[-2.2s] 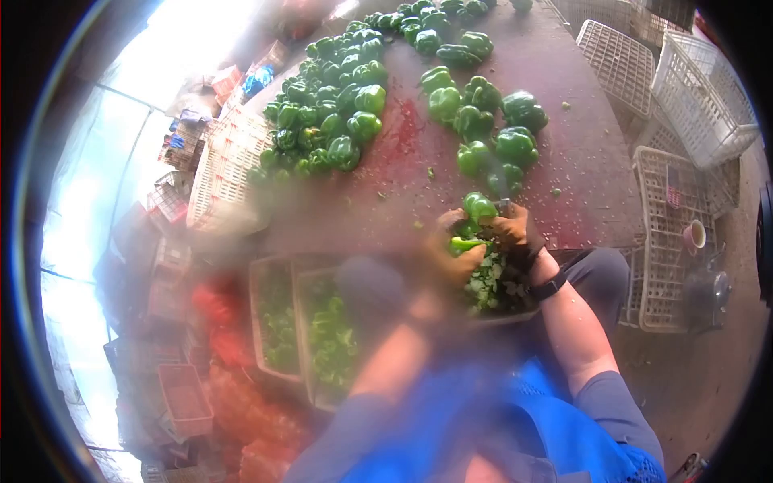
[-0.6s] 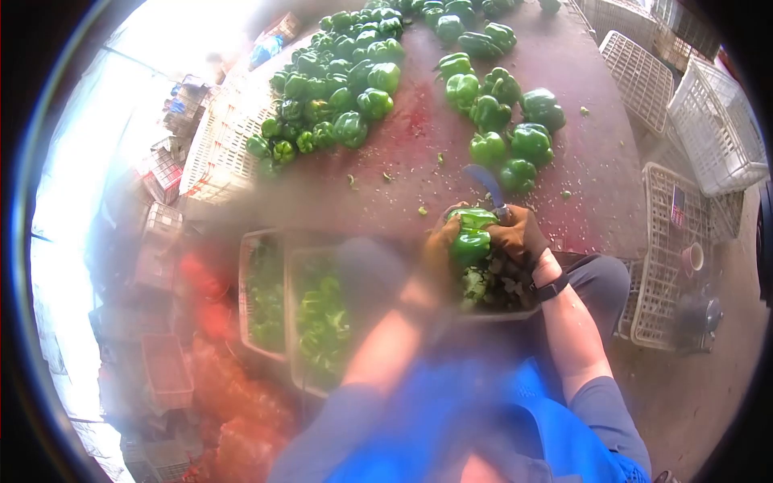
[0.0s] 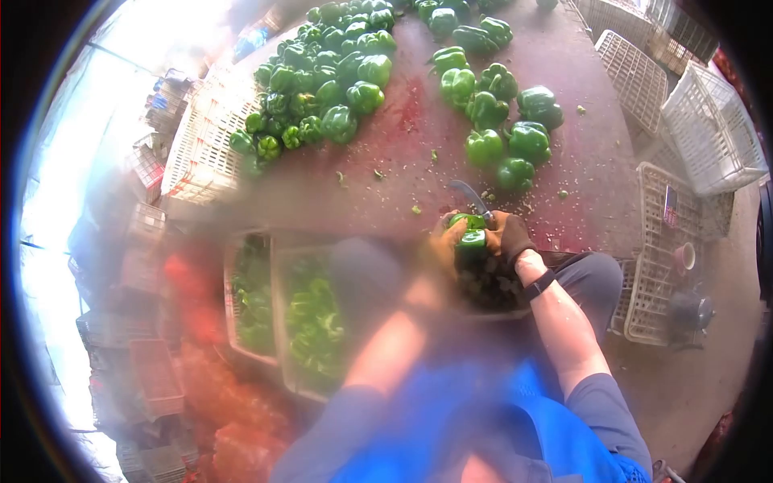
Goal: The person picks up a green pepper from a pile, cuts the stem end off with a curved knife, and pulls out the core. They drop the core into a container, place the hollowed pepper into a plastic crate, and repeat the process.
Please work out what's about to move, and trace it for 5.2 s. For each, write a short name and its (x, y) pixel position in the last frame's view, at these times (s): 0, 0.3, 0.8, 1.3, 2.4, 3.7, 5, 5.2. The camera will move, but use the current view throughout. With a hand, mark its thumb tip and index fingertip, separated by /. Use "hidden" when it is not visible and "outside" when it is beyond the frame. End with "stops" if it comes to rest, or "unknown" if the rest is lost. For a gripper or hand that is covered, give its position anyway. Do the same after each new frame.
curved knife: (476, 199) (479, 197) (484, 196) (483, 206) (477, 209) (582, 186) (498, 202) (495, 215)
green bell pepper: (469, 237) (472, 230) (477, 231) (477, 232) (241, 240) hidden hidden hidden
green bell pepper: (528, 141) (528, 141) (528, 141) (528, 141) (528, 141) (535, 147) (477, 204) (474, 199)
left hand: (458, 221)/(465, 220) (463, 223)/(463, 215) (467, 224)/(463, 216) (466, 223)/(466, 216) (219, 247)/(227, 228) (535, 161)/(540, 121) (492, 219)/(462, 188) (484, 206)/(458, 187)
right hand: (479, 229)/(483, 225) (479, 225)/(481, 224) (488, 223)/(494, 223) (492, 229)/(497, 227) (466, 235)/(461, 226) (564, 204)/(563, 196) (503, 231)/(503, 227) (496, 238)/(497, 236)

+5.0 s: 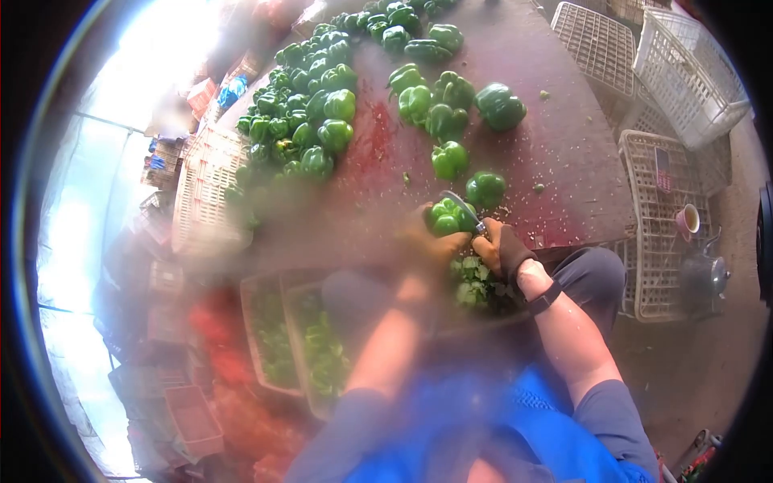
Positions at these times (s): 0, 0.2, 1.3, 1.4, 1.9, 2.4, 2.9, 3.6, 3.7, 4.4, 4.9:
curved knife: (469, 213) (470, 225) (488, 193) (489, 193) (495, 192) (481, 192) (477, 193) (465, 186) (461, 184) (495, 181) (531, 180)
green bell pepper: (451, 217) (447, 213) (458, 221) (458, 220) (459, 216) (456, 214) (446, 221) (372, 225) (311, 240) hidden hidden
left hand: (464, 231)/(431, 207) (454, 220)/(428, 206) (450, 229)/(455, 219) (446, 228)/(454, 217) (443, 220)/(423, 191) (466, 243)/(473, 223) (430, 234)/(413, 206) (352, 233)/(357, 214) (288, 252)/(289, 233) (275, 262)/(278, 263) (491, 198)/(481, 159)
right hand: (477, 240)/(480, 236) (473, 248)/(476, 245) (470, 228)/(470, 223) (472, 229)/(470, 224) (479, 221)/(474, 212) (466, 225)/(469, 220) (470, 228)/(467, 219) (466, 221)/(455, 209) (463, 218)/(451, 210) (488, 210)/(481, 201) (522, 207)/(518, 201)

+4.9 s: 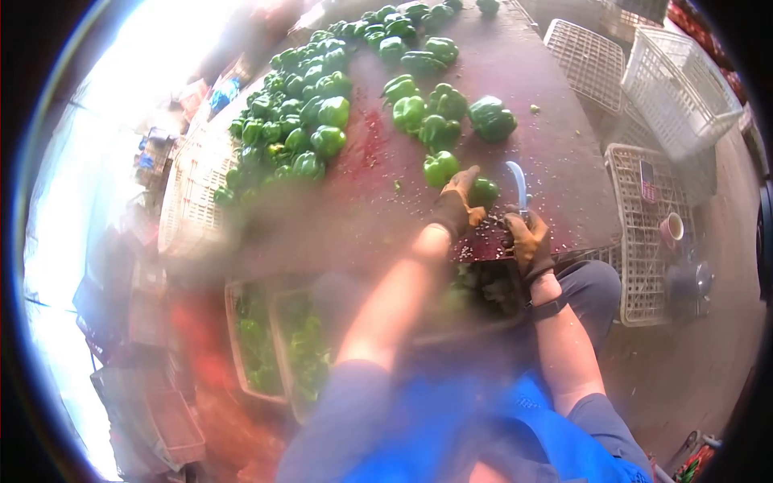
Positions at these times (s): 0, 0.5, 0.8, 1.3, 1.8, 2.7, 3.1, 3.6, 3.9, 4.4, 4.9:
curved knife: (521, 190) (486, 206) (487, 208) (500, 205) (495, 196) (490, 192) (495, 187) (494, 189) (494, 187) (488, 193) (476, 195)
small green bell pepper: (482, 193) (472, 206) (470, 207) (467, 221) (469, 228) (468, 230) (461, 228) (461, 234) (456, 223) stops
left hand: (480, 206)/(472, 169) (483, 221)/(465, 194) (481, 218)/(461, 198) (462, 223)/(466, 212) (462, 228)/(469, 228) (481, 239)/(473, 219) (470, 237)/(463, 218) (453, 233)/(456, 230) (455, 226)/(448, 209) (460, 240)/(454, 217) (459, 236)/(448, 225)
right hand: (511, 215)/(507, 210) (489, 230)/(488, 224) (493, 233)/(495, 232) (490, 239)/(494, 224) (475, 237)/(476, 231) (477, 238)/(472, 220) (477, 226)/(471, 222) (475, 242)/(474, 225) (479, 214)/(473, 216) (469, 229)/(472, 213) (464, 228)/(469, 210)

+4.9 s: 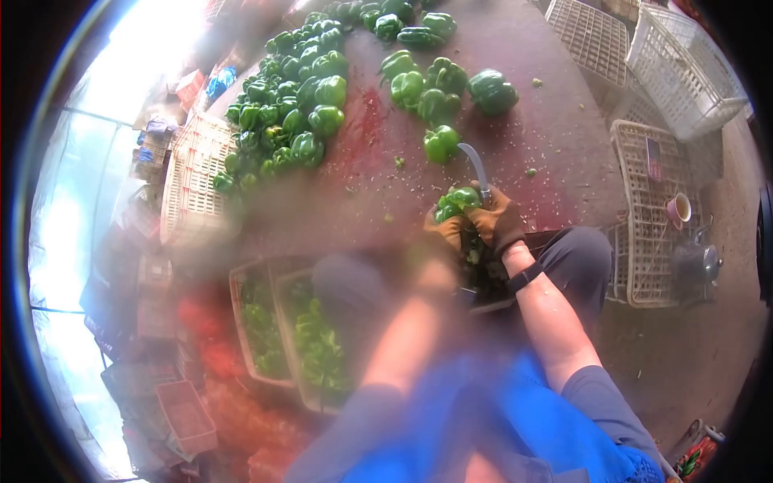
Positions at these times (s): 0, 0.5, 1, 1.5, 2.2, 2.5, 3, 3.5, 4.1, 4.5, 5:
curved knife: (478, 169) (512, 160) (485, 161) (480, 170) (463, 184) (462, 180) hidden hidden hidden (472, 186) (487, 157)
left hand: (461, 213)/(450, 201) (470, 217)/(467, 207) (442, 197)/(447, 183) (460, 204)/(451, 185) (470, 212)/(463, 192) (470, 213)/(463, 192) (453, 218)/(451, 195) (449, 209)/(445, 194) (454, 212)/(453, 200) (461, 204)/(445, 189) (464, 202)/(448, 189)
right hand: (466, 203)/(472, 185) (478, 193)/(484, 175) (472, 207)/(468, 185) (464, 209)/(469, 198) (466, 219)/(464, 209) (463, 215)/(464, 204) (466, 222)/(465, 212) (465, 231)/(463, 220) (465, 213)/(471, 204) (479, 215)/(478, 206) (482, 189)/(482, 181)

